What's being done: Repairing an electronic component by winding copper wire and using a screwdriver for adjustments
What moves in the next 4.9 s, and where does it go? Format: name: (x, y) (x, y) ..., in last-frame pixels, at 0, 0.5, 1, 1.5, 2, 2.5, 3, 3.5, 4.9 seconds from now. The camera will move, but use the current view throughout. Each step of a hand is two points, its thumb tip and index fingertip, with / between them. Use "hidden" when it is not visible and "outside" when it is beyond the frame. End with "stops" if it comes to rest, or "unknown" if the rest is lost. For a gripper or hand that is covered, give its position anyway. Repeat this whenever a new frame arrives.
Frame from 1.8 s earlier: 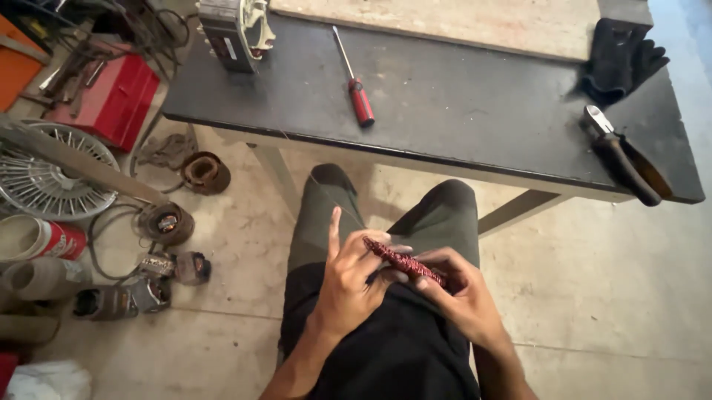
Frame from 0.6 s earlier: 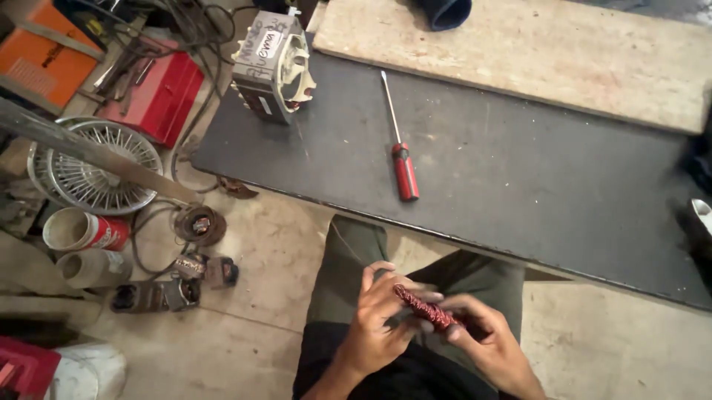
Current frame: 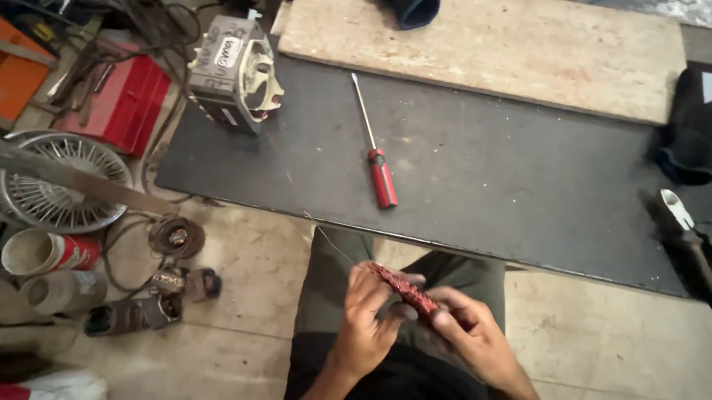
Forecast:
red copper wire bundle: (409, 293) (395, 287) (391, 286) (403, 263) (414, 139) (404, 63) (498, 123) stops
red-handled screwdriver: (376, 158) (376, 158) (376, 158) (376, 158) (376, 158) (362, 161) (305, 181) stops
left hand: (411, 312)/(419, 291) (389, 301)/(402, 278) (377, 293)/(392, 270) (377, 273)/(390, 239) (313, 290)/(331, 274) (258, 304)/(277, 293) (274, 292)/(292, 283) (257, 295)/(278, 283) (258, 305)/(278, 292)
right hand: (433, 315)/(417, 307) (422, 303)/(405, 290) (411, 310)/(402, 280) (395, 294)/(413, 236) (391, 114)/(393, 115) (385, 47)/(404, 34) (383, 84)/(378, 53) (272, 111)/(288, 104) (323, 101)/(322, 91)

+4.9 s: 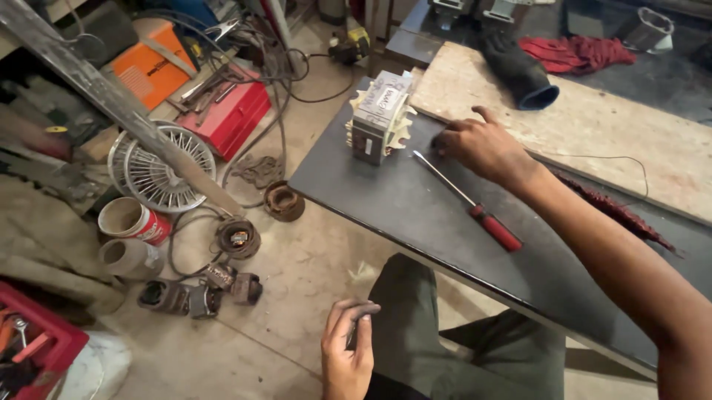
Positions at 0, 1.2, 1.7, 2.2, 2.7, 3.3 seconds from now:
right hand: (441, 155)/(441, 146) (575, 172)/(587, 178) (436, 142)/(425, 118) (421, 134)/(429, 130) (433, 124)/(434, 122) (417, 160)/(434, 168)

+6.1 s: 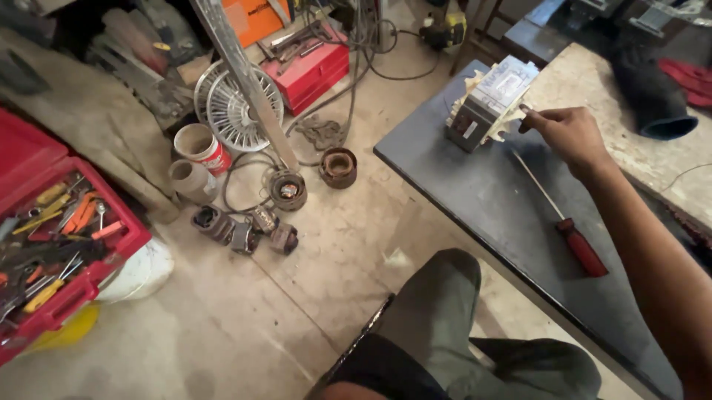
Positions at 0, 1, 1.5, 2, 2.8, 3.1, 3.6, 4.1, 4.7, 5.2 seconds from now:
red copper wire bundle: (692, 227) (692, 227) (692, 227) (692, 227) (692, 227) (692, 227) (692, 227) (692, 227) outside outside
left hand: outside (448, 127)/(433, 89) (475, 118)/(451, 69) (429, 109)/(431, 98) (457, 84)/(456, 78) (447, 80)/(429, 79) (438, 162)/(439, 151) (390, 245)/(390, 236) (554, 332)/(565, 315) unknown
right hand: (528, 114)/(524, 130) (462, 204)/(464, 152) (454, 246)/(432, 196) (572, 126)/(580, 101) (554, 134)/(562, 133) (653, 182)/(665, 182) (575, 191)/(567, 164) outside/(710, 307) outside outside

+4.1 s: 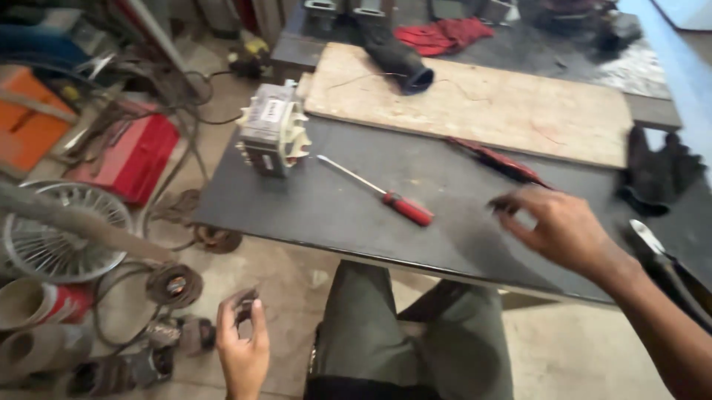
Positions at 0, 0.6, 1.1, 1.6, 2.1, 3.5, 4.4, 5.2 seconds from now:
red copper wire bundle: (506, 166) (553, 169) outside outside outside outside outside outside
left hand: (256, 304)/(252, 295) (386, 311)/(387, 291) unknown
right hand: (503, 217)/(494, 204) (569, 188)/(570, 171) outside outside outside outside outside outside

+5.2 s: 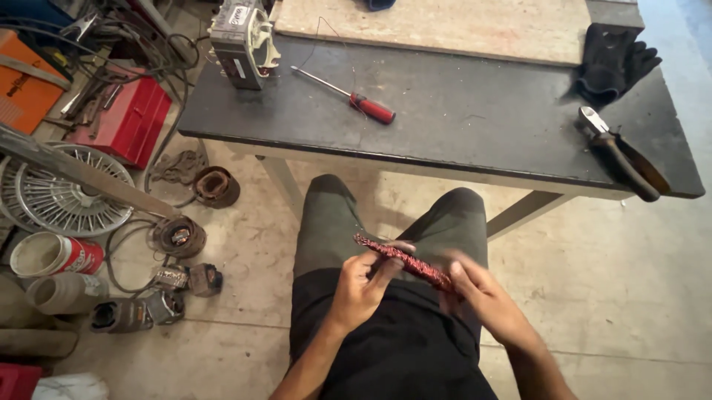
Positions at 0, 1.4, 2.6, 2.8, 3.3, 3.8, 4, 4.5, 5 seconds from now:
left hand: (400, 259)/(411, 250) (405, 257)/(417, 247) (404, 255)/(412, 247) (406, 259)/(415, 251) (402, 261)/(414, 256) (397, 263)/(413, 256) (398, 260)/(410, 251) (404, 264)/(417, 255) (404, 268)/(420, 263)
right hand: (441, 277)/(432, 288) (432, 283)/(439, 263) (428, 286)/(441, 268) (439, 276)/(423, 290) (439, 279)/(415, 287) (429, 291)/(418, 298) (425, 288)/(420, 276) (436, 284)/(422, 283) (440, 287)/(417, 292)

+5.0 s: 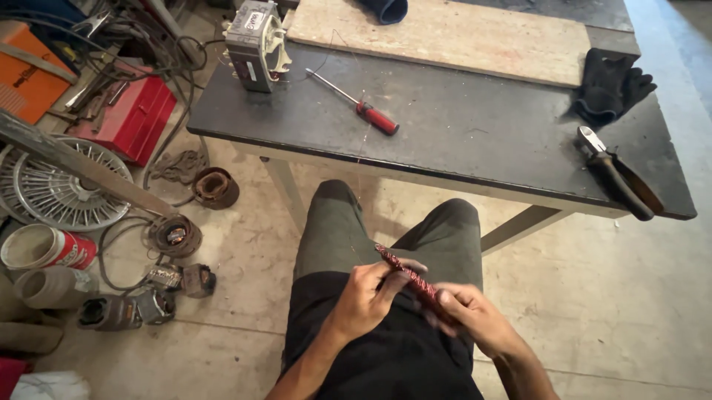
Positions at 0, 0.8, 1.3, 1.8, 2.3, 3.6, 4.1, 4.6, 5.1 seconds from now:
red copper wire bundle: (417, 283) (420, 269) (414, 267) (422, 271) (421, 271) (417, 270) (410, 261) stops
left hand: (408, 272)/(422, 268) (403, 263)/(417, 258) (398, 255)/(412, 257) (400, 264)/(409, 257) (405, 263)/(419, 259) (398, 261)/(414, 257) (394, 253)/(408, 250) stops
right hand: (440, 293)/(418, 298) (431, 293)/(443, 273) (422, 289)/(438, 276) (431, 292)/(448, 276) (429, 289)/(439, 271) (435, 283)/(426, 281) (430, 284)/(433, 261) (419, 280)/(427, 259) (422, 281)/(422, 262)

